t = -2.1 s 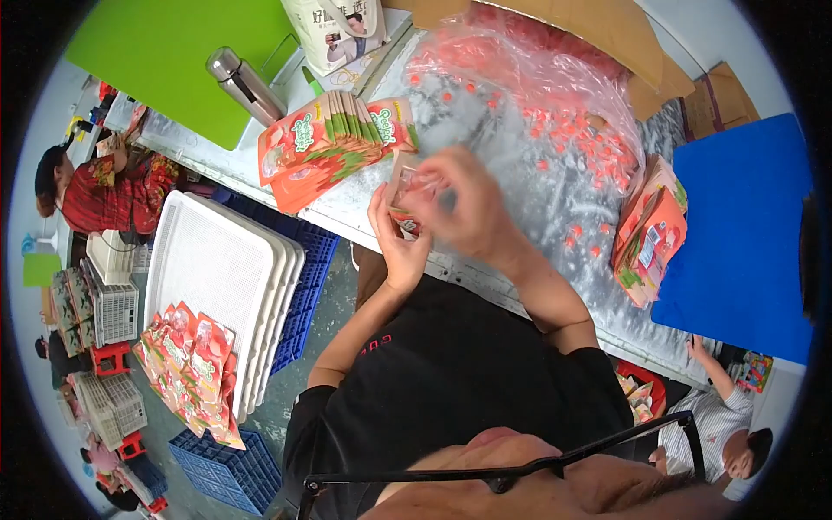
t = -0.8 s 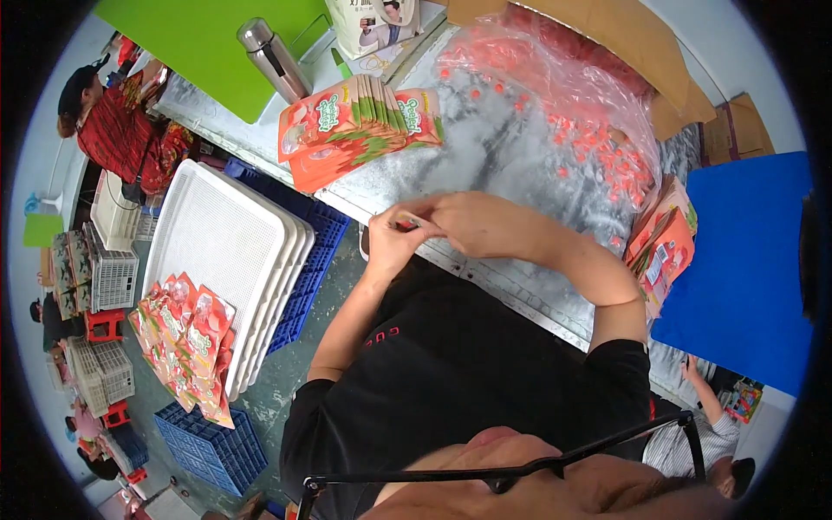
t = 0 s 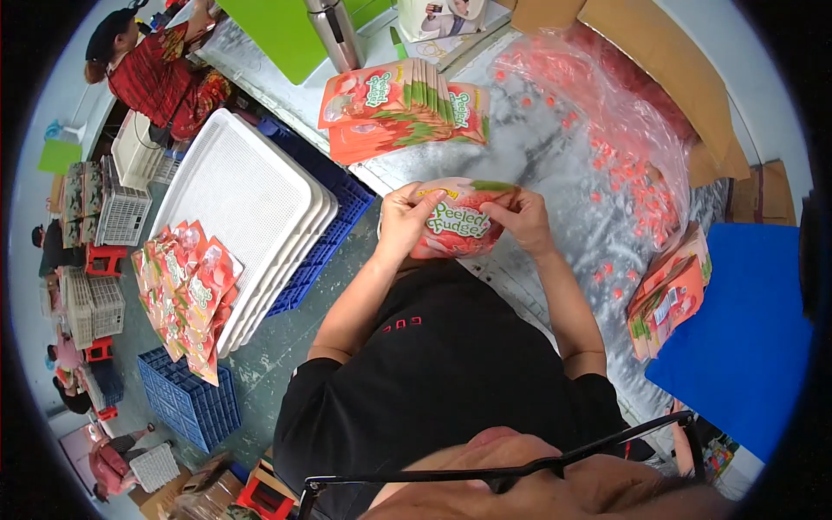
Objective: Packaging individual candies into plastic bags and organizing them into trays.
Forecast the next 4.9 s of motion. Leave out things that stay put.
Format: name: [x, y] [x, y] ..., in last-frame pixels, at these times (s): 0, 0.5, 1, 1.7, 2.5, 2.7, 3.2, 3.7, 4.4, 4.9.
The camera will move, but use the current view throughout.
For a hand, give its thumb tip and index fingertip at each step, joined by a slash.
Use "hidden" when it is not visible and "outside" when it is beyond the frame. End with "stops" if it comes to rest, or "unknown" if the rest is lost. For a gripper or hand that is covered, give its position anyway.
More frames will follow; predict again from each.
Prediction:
red Peeled Fudge pouch: [459, 218] [453, 225] [442, 217] [429, 212] [208, 253] [215, 245] [192, 248] stops
red Peeled Fudge pouch: hidden hidden hidden hidden hidden hidden hidden [359, 96] [432, 156] [445, 155]
left hand: [442, 195]/[445, 194] [426, 194]/[443, 192] [400, 191]/[434, 186] [377, 193]/[399, 188] [192, 262]/[179, 277] [229, 236]/[206, 237] [230, 216]/[209, 210] [405, 99]/[390, 99] [446, 180]/[439, 190] [450, 185]/[445, 183]
right hand: [483, 205]/[478, 203] [468, 195]/[462, 188] [417, 252]/[419, 209] [434, 169]/[426, 168] [452, 175]/[447, 175] [463, 186]/[459, 187] [467, 199]/[463, 198] [462, 200]/[457, 199] [458, 208]/[461, 196] [454, 209]/[457, 203]

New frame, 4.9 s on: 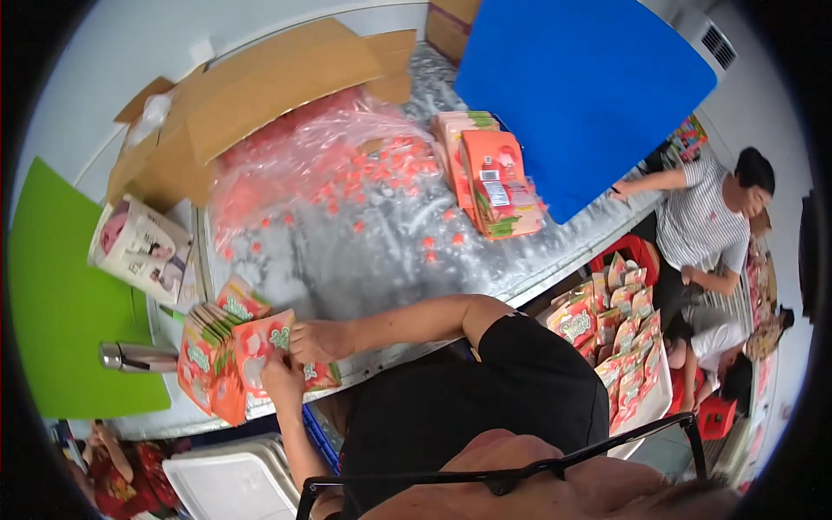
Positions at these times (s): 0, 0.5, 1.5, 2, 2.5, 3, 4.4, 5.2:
red Peeled Fudge pouch: [264, 348] [260, 339] [282, 358] [319, 374] [315, 391] [318, 394] [312, 389] [307, 355]
handful of red wrapped candies: hidden hidden hidden hidden [327, 213] [350, 271] [332, 273] [326, 310]
left hand: [292, 355]/[289, 358] [283, 351]/[283, 353] [320, 371]/[294, 332] [327, 383]/[305, 339] [322, 402]/[297, 372] [326, 405]/[298, 374] [326, 395]/[288, 363] [337, 360]/[295, 326]
right hand: [308, 367]/[305, 361] [289, 359]/[283, 353] [323, 382]/[329, 374] [328, 312]/[318, 297] [327, 250]/[319, 224] [379, 244]/[371, 216] [340, 299]/[318, 275] [317, 322]/[310, 316]

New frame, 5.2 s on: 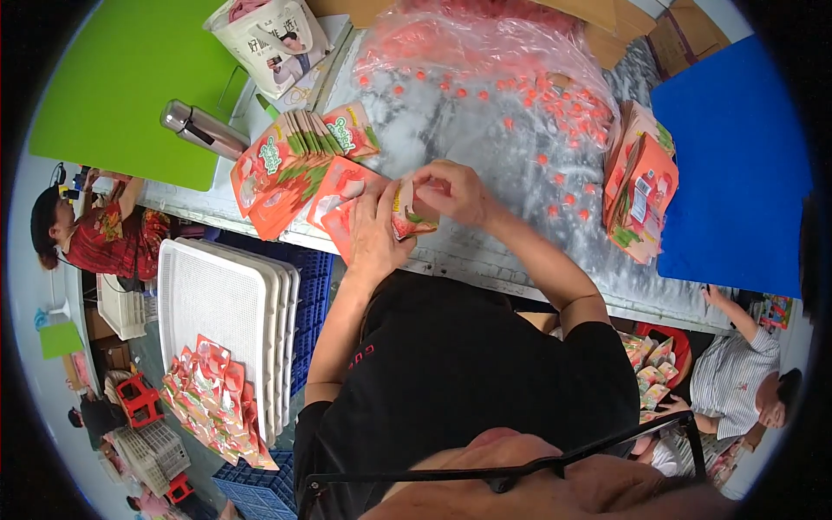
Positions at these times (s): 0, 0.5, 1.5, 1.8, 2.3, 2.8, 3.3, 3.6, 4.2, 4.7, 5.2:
red Peeled Fudge pouch: [387, 216] [413, 208] [394, 216] [396, 215] [393, 219] [394, 218] [386, 204] [389, 199] [385, 198] [370, 203] [372, 218]
handful of red wrapped candies: [564, 195] [564, 195] [568, 185] [530, 171] [512, 178] [468, 157] [450, 163] [433, 152] [399, 169] hidden hidden
handful of red wrapped candies: hidden hidden hidden hidden hidden hidden hidden hidden hidden [451, 85] [465, 153]
left hand: [411, 238]/[397, 183] [423, 228]/[398, 176] [402, 233]/[375, 181] [404, 235]/[378, 183] [404, 236]/[374, 187] [405, 235]/[376, 184] [396, 226]/[371, 174] [398, 219]/[369, 171] [401, 207]/[366, 163] [387, 212]/[347, 173] [386, 234]/[350, 194]
right hand: [422, 192]/[418, 182] [436, 167]/[414, 174] [542, 182]/[555, 161] [525, 164]/[515, 153] [506, 197]/[515, 160] [456, 176]/[454, 157] [439, 162]/[443, 158] [435, 142]/[428, 143] [400, 180]/[397, 169] [434, 90]/[443, 77] [487, 133]/[478, 120]

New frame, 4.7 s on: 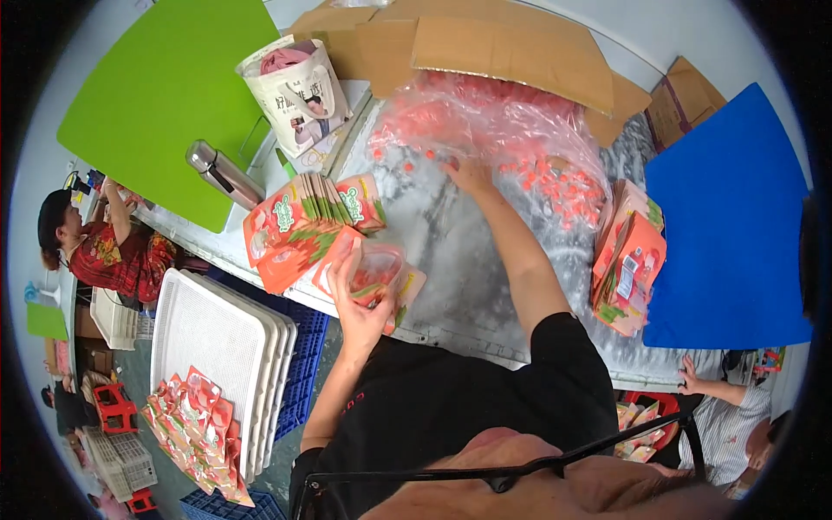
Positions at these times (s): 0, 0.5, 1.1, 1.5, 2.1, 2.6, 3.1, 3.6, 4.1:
red Peeled Fudge pouch: [374, 277] [374, 290] [369, 295] [373, 297] [370, 296] [408, 293] [407, 287] [396, 312] [395, 305]
handful of red wrapped candies: [458, 164] [465, 232] [464, 245] [464, 245] [463, 267] [476, 257] [409, 281] hidden hidden
left hand: [388, 287]/[357, 247] [386, 306]/[356, 265] [380, 312]/[352, 273] [383, 313]/[360, 273] [382, 310]/[354, 270] [413, 311]/[394, 264] [428, 304]/[375, 265] [408, 342]/[388, 274] [404, 316]/[399, 278]
right hand: [441, 168]/[450, 155] [486, 214]/[479, 201] [488, 236]/[496, 214] [484, 235]/[485, 212] [451, 295]/[445, 268] [458, 255]/[460, 250] [426, 284]/[424, 264] [443, 312]/[430, 307] [424, 319]/[414, 312]

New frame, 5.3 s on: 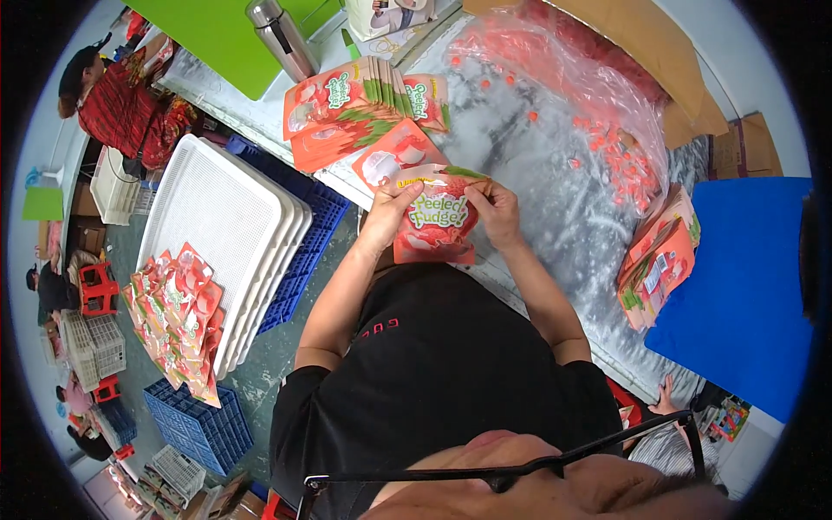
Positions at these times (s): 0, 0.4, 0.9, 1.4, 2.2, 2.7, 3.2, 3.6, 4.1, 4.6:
red Peeled Fudge pouch: [438, 216] [437, 219] [428, 204] [422, 205] [180, 222] [157, 262] [151, 278] [151, 270] stops
red Peeled Fudge pouch: [406, 162] [406, 162] [406, 162] [406, 162] [406, 162] [406, 162] [406, 162] [412, 178] [417, 177] [421, 176]
left hand: [420, 185]/[428, 177] [416, 183]/[432, 186] [478, 229]/[458, 178] [409, 176]/[379, 159] [160, 242]/[166, 235] [181, 234]/[162, 242] [163, 253]/[153, 255] [424, 233]/[417, 216] [439, 234]/[435, 211] [439, 208]/[437, 207]
right hand: [467, 190]/[462, 189] [458, 191]/[452, 181] [465, 174]/[461, 171] [458, 163]/[455, 162] [401, 160]/[396, 150] [447, 178]/[445, 178] [471, 178]/[471, 176] [464, 191]/[477, 185] [461, 196]/[465, 194] [460, 223]/[456, 211]

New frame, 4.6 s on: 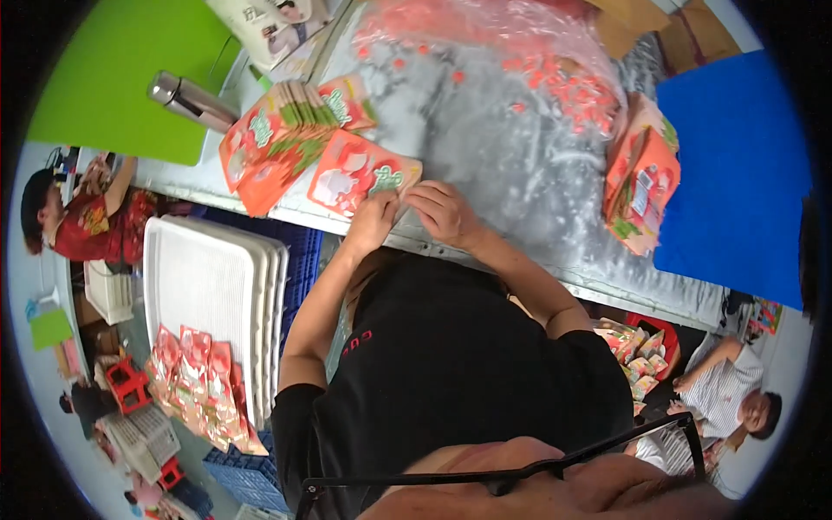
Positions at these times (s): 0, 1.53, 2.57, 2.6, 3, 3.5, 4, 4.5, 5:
red Peeled Fudge pouch: [364, 179] [383, 194] [388, 201] [384, 199] [360, 189] [370, 184] [369, 191] [380, 196] [367, 209]
clear plastic bag of red candies: [501, 36] [501, 36] [501, 36] [501, 36] [479, 43] [492, 40] stops
left hand: [396, 202]/[395, 201] [395, 208]/[383, 208] [392, 206]/[388, 179] [385, 204]/[379, 177] [363, 199]/[354, 162] [377, 193]/[365, 156] [378, 204]/[357, 163] [398, 226]/[389, 169] [372, 232]/[353, 188]
right hand: [420, 210]/[411, 200] [413, 234]/[409, 223] [466, 117]/[459, 117] [474, 93]/[469, 93] [537, 5]/[543, 3] [517, 4]/outside [493, 61]/[497, 44] [406, 237]/[397, 215] [419, 131]/[426, 102]

